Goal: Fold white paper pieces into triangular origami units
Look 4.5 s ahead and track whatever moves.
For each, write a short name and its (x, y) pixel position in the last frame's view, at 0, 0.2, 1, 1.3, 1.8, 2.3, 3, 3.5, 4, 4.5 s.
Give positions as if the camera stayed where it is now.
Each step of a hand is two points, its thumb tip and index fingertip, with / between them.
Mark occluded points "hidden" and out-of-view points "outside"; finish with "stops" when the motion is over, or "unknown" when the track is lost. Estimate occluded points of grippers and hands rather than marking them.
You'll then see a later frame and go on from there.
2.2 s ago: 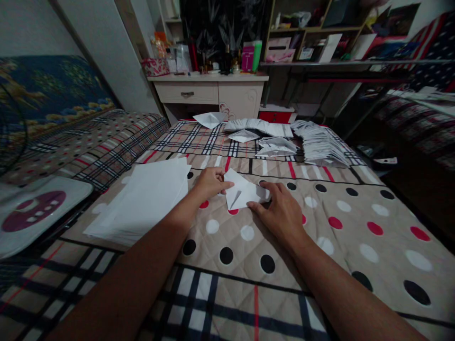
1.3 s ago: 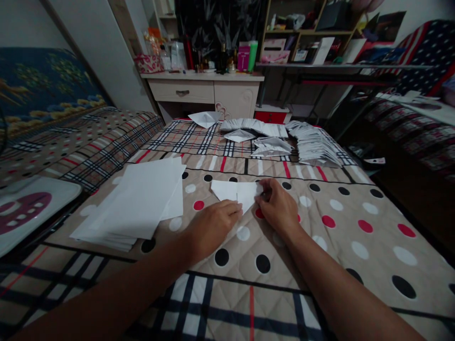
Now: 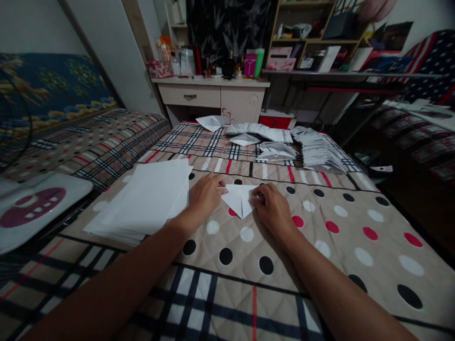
left hand: (225, 190)/(223, 187) (236, 193)/(234, 181) (242, 207)/(240, 183) (242, 207)/(239, 184) (243, 208)/(239, 188) (243, 207)/(243, 186) (243, 206)/(241, 194) stops
right hand: (255, 198)/(253, 194) (252, 194)/(258, 184) (250, 196)/(253, 184) (251, 196)/(256, 189) (256, 194)/(254, 192) (255, 194)/(249, 184) (256, 195)/(253, 187) (252, 196)/(253, 185) (251, 197)/(253, 183) (258, 193)/(257, 194)

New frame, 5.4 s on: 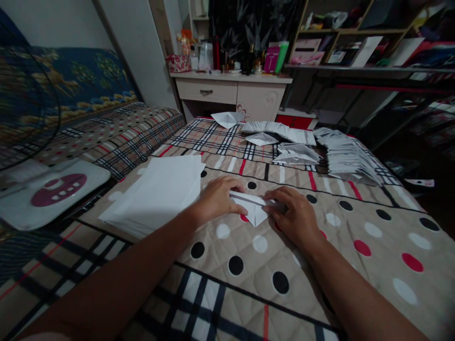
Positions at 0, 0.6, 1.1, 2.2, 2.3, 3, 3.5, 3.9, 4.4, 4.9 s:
white origami paper: (254, 207) (252, 205) (253, 206) (255, 205) (256, 204) (256, 204) (255, 203) (255, 202) (257, 202) (266, 190)
left hand: (244, 212)/(243, 193) (234, 197)/(236, 194) (235, 195)/(239, 191) (252, 199)/(252, 191) (250, 198)/(252, 192) (246, 208)/(249, 208) (245, 201)/(242, 190) (240, 200)/(232, 192) (239, 197)/(234, 192) (235, 178)/(241, 185)
right hand: (266, 205)/(264, 199) (266, 205)/(264, 200) (266, 205)/(264, 200) (265, 200)/(264, 192) (266, 201)/(264, 195) (273, 210)/(262, 208) (268, 203)/(271, 201) (274, 204)/(278, 197) (274, 198)/(277, 198) (293, 192)/(288, 197)

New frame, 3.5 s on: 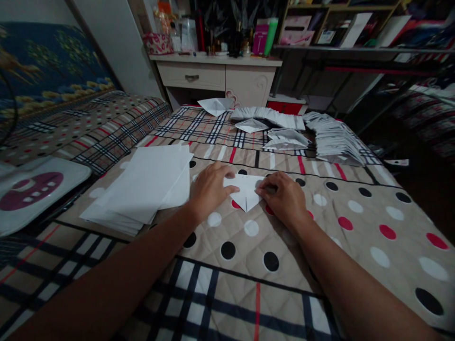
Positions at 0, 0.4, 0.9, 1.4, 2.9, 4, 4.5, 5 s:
white origami paper: (246, 189) (246, 188) (248, 189) (255, 175) (247, 180) (247, 181) (247, 182) (251, 182)
left hand: (236, 188)/(233, 178) (231, 188)/(223, 180) (230, 185)/(225, 181) (224, 165)/(231, 172) (236, 178)/(234, 184) (234, 177)/(224, 182) (234, 181)/(222, 182) (232, 183)/(241, 182)
right hand: (259, 189)/(262, 187) (264, 190)/(269, 182) (264, 184)/(267, 183) (282, 176)/(278, 181) (264, 183)/(269, 192) (263, 184)/(271, 190) (263, 185)/(272, 191) (272, 186)/(273, 185)

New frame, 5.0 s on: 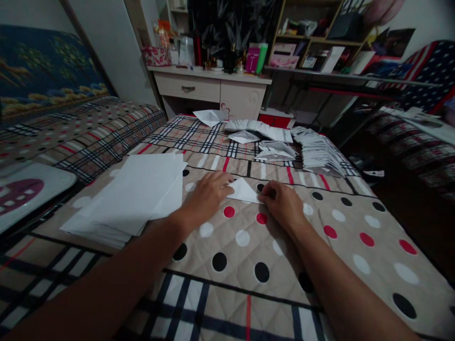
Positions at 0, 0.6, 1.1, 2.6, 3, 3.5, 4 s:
left hand: (225, 192)/(233, 191) (225, 197)/(239, 191) (225, 176)/(230, 175) (242, 195)/(240, 190) (243, 196)/(237, 189) (245, 191)/(239, 193) (248, 194)/(245, 191)
right hand: (263, 195)/(264, 194) (263, 203)/(257, 194) (266, 185)/(261, 184) (250, 197)/(255, 196) (248, 197)/(252, 197) (250, 196)/(251, 194) (251, 195)/(253, 200)

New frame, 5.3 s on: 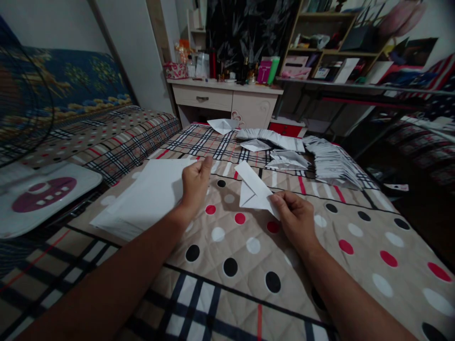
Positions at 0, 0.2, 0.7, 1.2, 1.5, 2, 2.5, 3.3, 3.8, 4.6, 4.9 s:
white origami paper: (255, 191) (251, 189) (250, 188) (255, 186) (255, 187) (240, 201) (239, 200) (250, 205) (259, 211) (260, 207) (261, 207)
left hand: (218, 157)/(211, 177) (259, 192)/(249, 187) (250, 189)/(244, 195) (241, 179)/(236, 197) (251, 186)/(241, 178) (247, 184)/(239, 188) (225, 166)/(228, 174) (253, 198)/(248, 201) (251, 204)/(268, 190) (248, 207)/(254, 206) (244, 208)/(248, 209)
right hand: (270, 197)/(268, 208) (267, 197)/(265, 205) (259, 201)/(261, 207) (262, 198)/(264, 204) (259, 200)/(263, 209) (246, 215)/(252, 223) (250, 212)/(255, 221) (258, 203)/(258, 218) (261, 206)/(267, 213) (267, 202)/(271, 212) (267, 203)/(271, 206)

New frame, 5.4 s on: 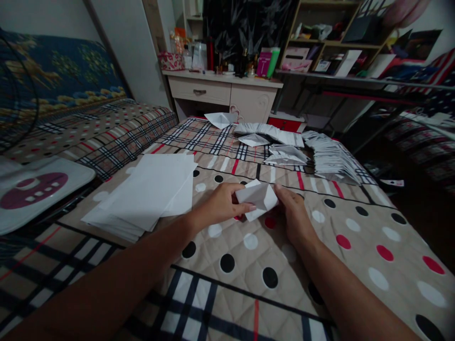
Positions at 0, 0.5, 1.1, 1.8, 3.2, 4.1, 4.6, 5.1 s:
white origami paper: (257, 199) (255, 203) (257, 211) (258, 212) (252, 218) (245, 197) (249, 196) (256, 207)
left hand: (256, 209)/(251, 204) (255, 201)/(250, 204) (257, 203)/(248, 212) (254, 201)/(254, 196) (256, 205)/(253, 200) (245, 193)/(240, 196) (243, 184)/(245, 173) (248, 195)/(255, 187)
right hand: (272, 188)/(265, 197) (263, 191)/(259, 201) (261, 193)/(261, 202) (262, 195)/(259, 202) (259, 196)/(268, 220) (257, 199)/(254, 187) (259, 194)/(265, 203) (260, 195)/(262, 209)

